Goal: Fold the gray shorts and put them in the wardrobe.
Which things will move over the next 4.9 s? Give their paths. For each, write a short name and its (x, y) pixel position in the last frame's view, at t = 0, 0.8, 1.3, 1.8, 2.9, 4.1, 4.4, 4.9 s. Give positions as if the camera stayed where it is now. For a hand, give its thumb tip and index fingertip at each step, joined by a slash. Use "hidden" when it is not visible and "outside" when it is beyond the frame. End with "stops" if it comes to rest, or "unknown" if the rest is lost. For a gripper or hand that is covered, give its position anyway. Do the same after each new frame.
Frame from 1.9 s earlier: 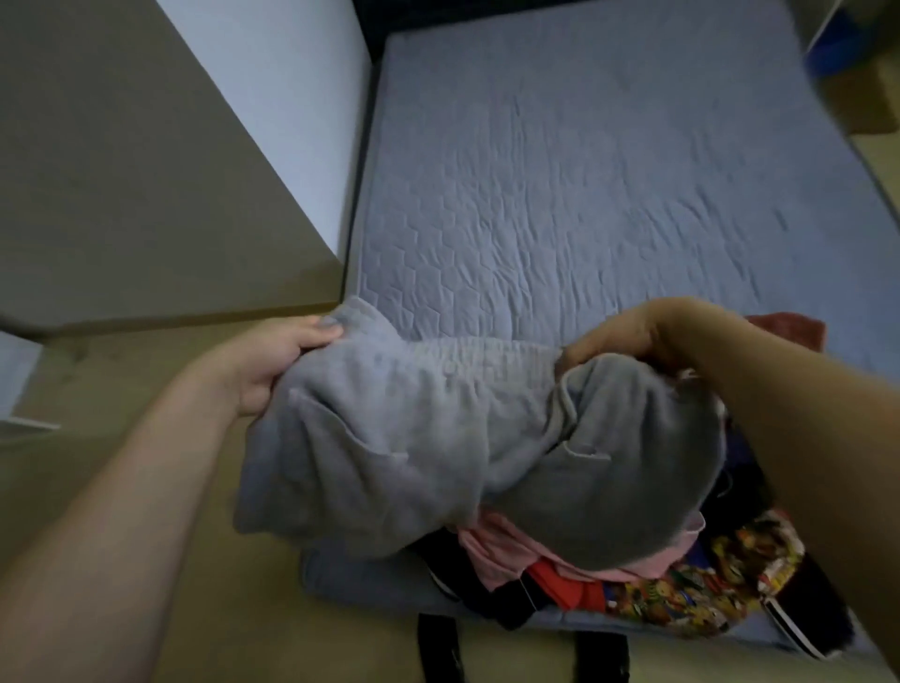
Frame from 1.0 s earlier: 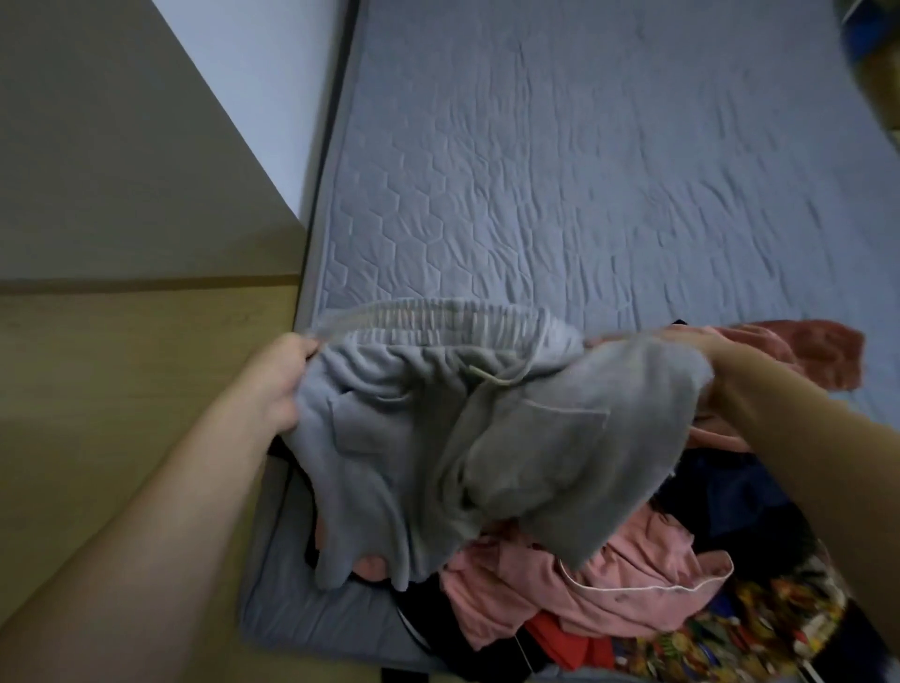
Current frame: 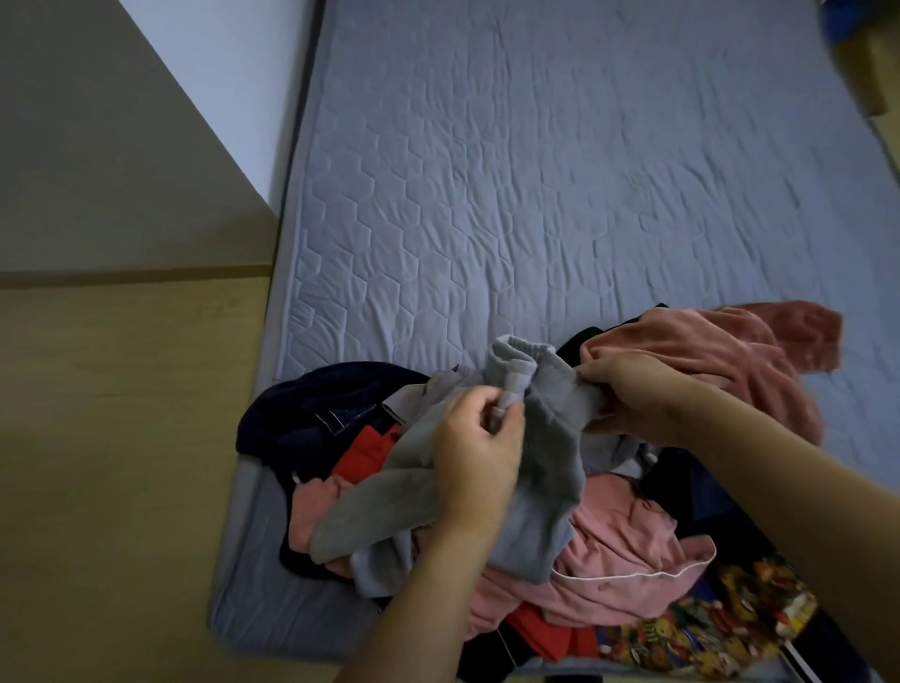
light gray shorts: (513, 472) (520, 465) (514, 462) (505, 446) (548, 432) hidden hidden hidden
left hand: (518, 399)/(512, 406) (516, 377)/(517, 382) (576, 391)/(574, 387) (578, 376)/(575, 375) (546, 373)/(545, 354) unknown
right hand: (573, 371)/(561, 380) (580, 382)/(585, 389) (622, 366)/(595, 394) (596, 372)/(600, 374) (593, 298)/(586, 294) unknown

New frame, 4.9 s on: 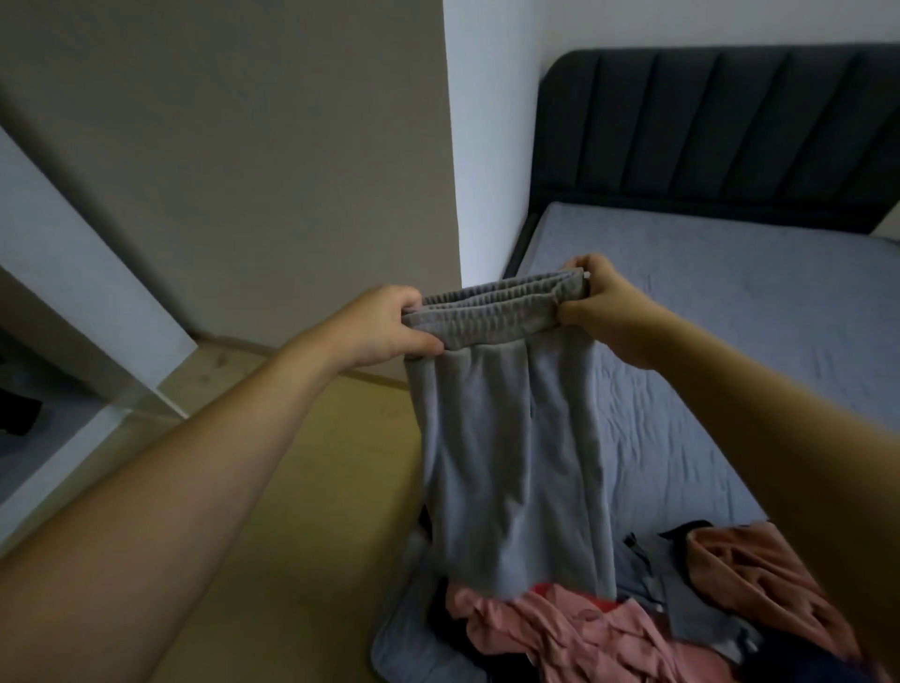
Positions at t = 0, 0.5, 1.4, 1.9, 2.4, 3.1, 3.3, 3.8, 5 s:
light gray shorts: (509, 430) (518, 420) (538, 610) (536, 599) (540, 588) (520, 559) (478, 530) (11, 531) outside
left hand: (439, 351)/(412, 334) (487, 473)/(488, 461) (515, 555)/(495, 543) (507, 549)/(493, 539) (502, 545)/(496, 533) (487, 517)/(489, 523) (439, 488)/(450, 501) outside outside
right hand: (556, 315)/(552, 280) (583, 446)/(575, 438) (559, 545)/(573, 533) (539, 540)/(548, 542) (563, 525)/(566, 535) (555, 504)/(544, 521) (516, 463)/(502, 487) (70, 383)/(112, 410) outside

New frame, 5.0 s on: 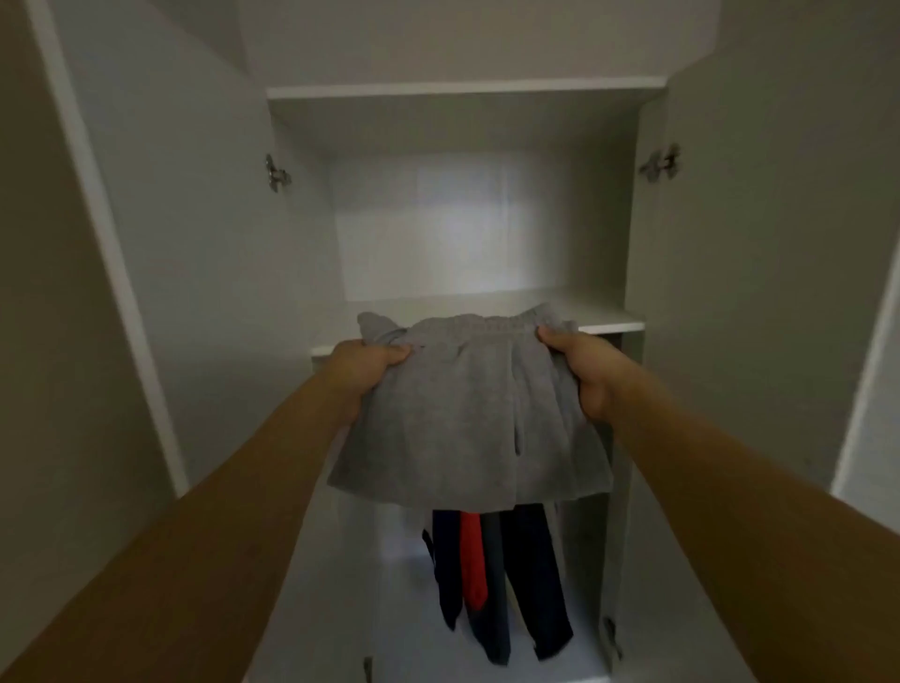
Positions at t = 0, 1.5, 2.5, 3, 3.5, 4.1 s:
light gray shorts: (471, 411) (384, 299) (394, 299) (391, 285) (391, 285) hidden
left hand: (413, 343)/(392, 351) (358, 285)/(356, 273) (378, 286)/(368, 286) (498, 267)/(494, 254) (599, 309)/(600, 285) outside
right hand: (531, 330)/(527, 343) (416, 293)/(423, 295) (433, 283)/(442, 285) (550, 275)/(564, 264) (651, 318)/(672, 299) outside

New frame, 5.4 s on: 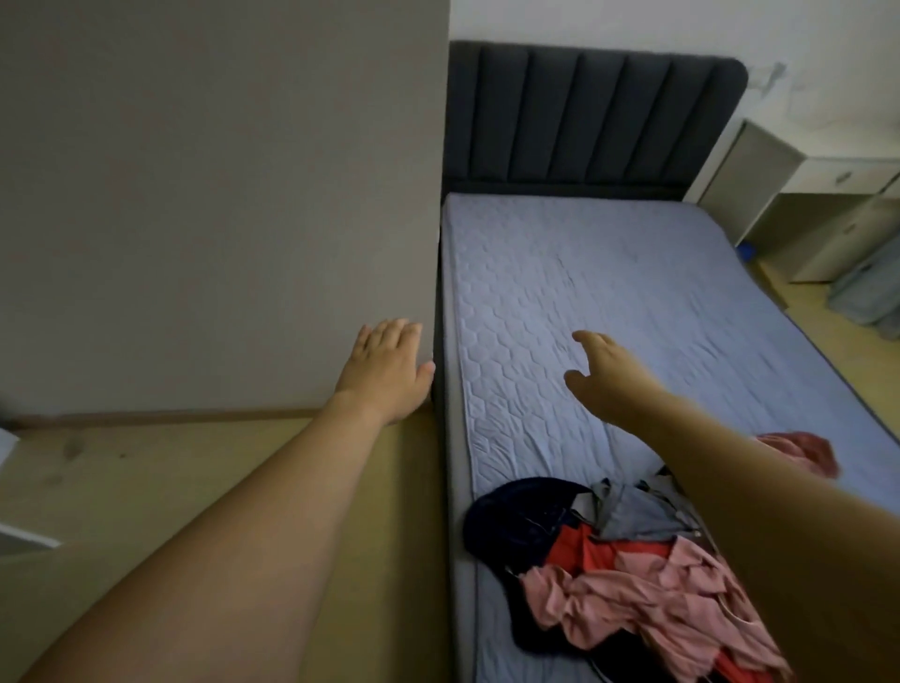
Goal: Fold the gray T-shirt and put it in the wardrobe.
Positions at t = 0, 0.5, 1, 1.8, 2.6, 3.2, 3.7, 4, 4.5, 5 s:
dark gray printed T-shirt: (640, 511) (640, 511) (640, 511) (615, 547) (652, 545) (681, 344) (639, 428) (628, 479) (613, 557) (569, 537)
left hand: (431, 358)/(415, 316) (550, 475)/(533, 452) (621, 526)/(613, 526) (569, 601)/(553, 600) (603, 440)/(589, 450) (585, 235)/(598, 246) (612, 503)/(597, 507) unknown
right hand: (565, 368)/(577, 329) (648, 474)/(642, 452) (672, 541)/(666, 506) (669, 573)/(658, 559) (686, 513)/(681, 509) (756, 286)/(741, 279) (714, 495)/(701, 491) unknown

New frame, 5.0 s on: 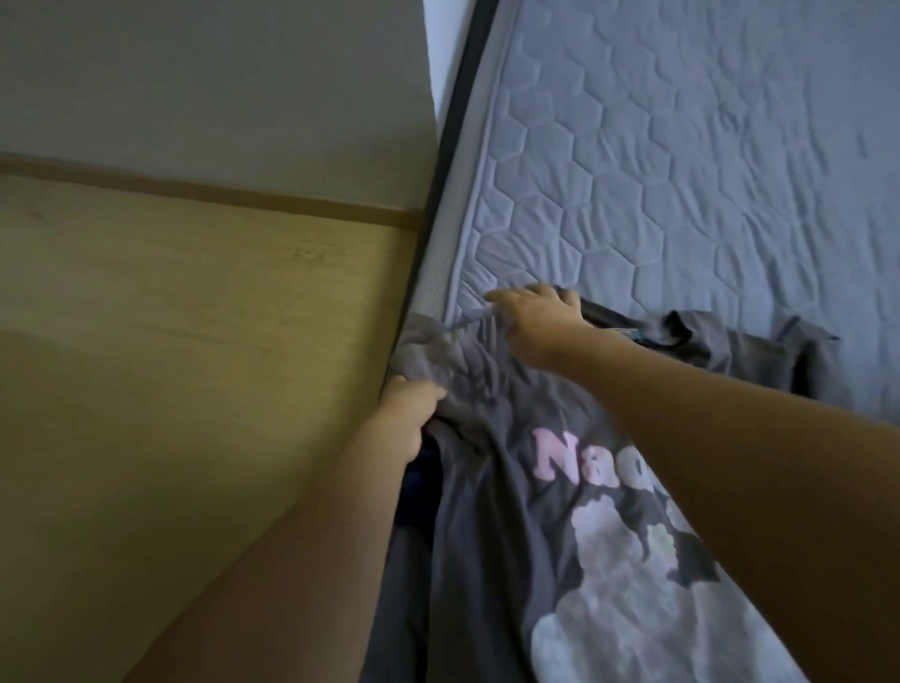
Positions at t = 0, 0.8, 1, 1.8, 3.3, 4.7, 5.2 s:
dark gray printed T-shirt: (605, 528) (619, 515) (643, 529) (675, 540) (764, 576) (658, 545) (631, 546)
left hand: (442, 394)/(432, 387) (399, 387)/(394, 407) (560, 476)/(551, 457) (609, 378)/(598, 350) (728, 317)/(758, 305) (595, 370)/(595, 351) (554, 352)/(510, 317)
right hand: (510, 330)/(486, 289) (516, 292)/(511, 294) (523, 293)/(529, 320) (770, 424)/(840, 406) outside/(885, 474) (711, 423)/(718, 403) (710, 404)/(737, 365)

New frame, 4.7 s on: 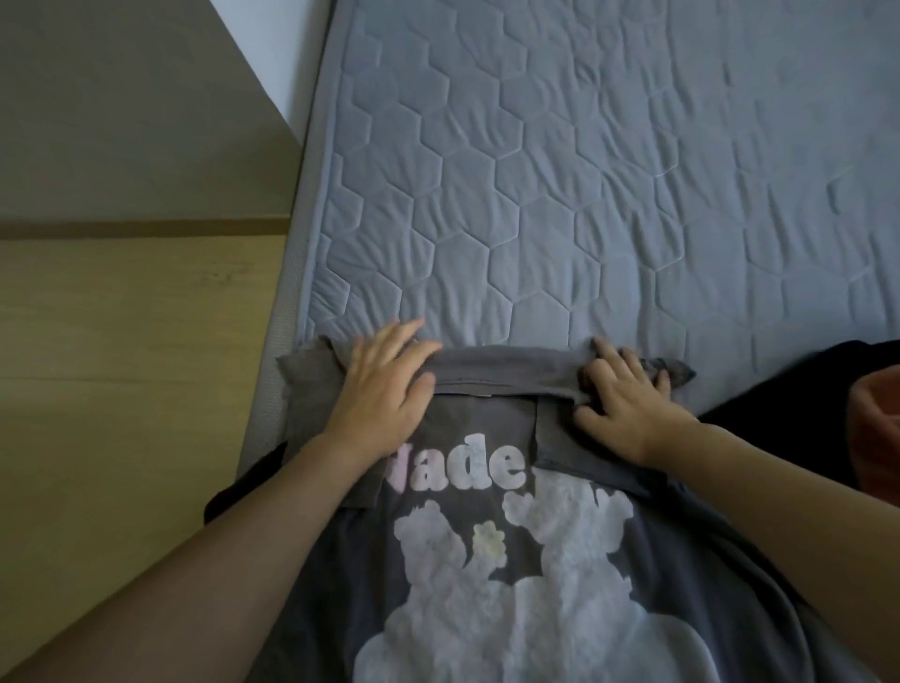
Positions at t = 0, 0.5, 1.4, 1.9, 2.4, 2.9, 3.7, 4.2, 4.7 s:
dark gray printed T-shirt: (513, 542) (510, 541) outside outside (507, 509) (515, 497) (505, 479) (475, 377) (490, 373)
left hand: (427, 371)/(439, 348) (413, 352)/(372, 321) outside outside (305, 439)/(275, 417) (299, 390)/(282, 398) (294, 343)/(275, 352) (335, 409)/(310, 430) (320, 567)/(345, 536)
right hand: (569, 404)/(583, 380) (576, 382)/(605, 336) outside outside (770, 458)/(777, 473) (684, 369)/(684, 386) (656, 349)/(663, 362) (658, 379)/(679, 386) (733, 362)/(715, 377)

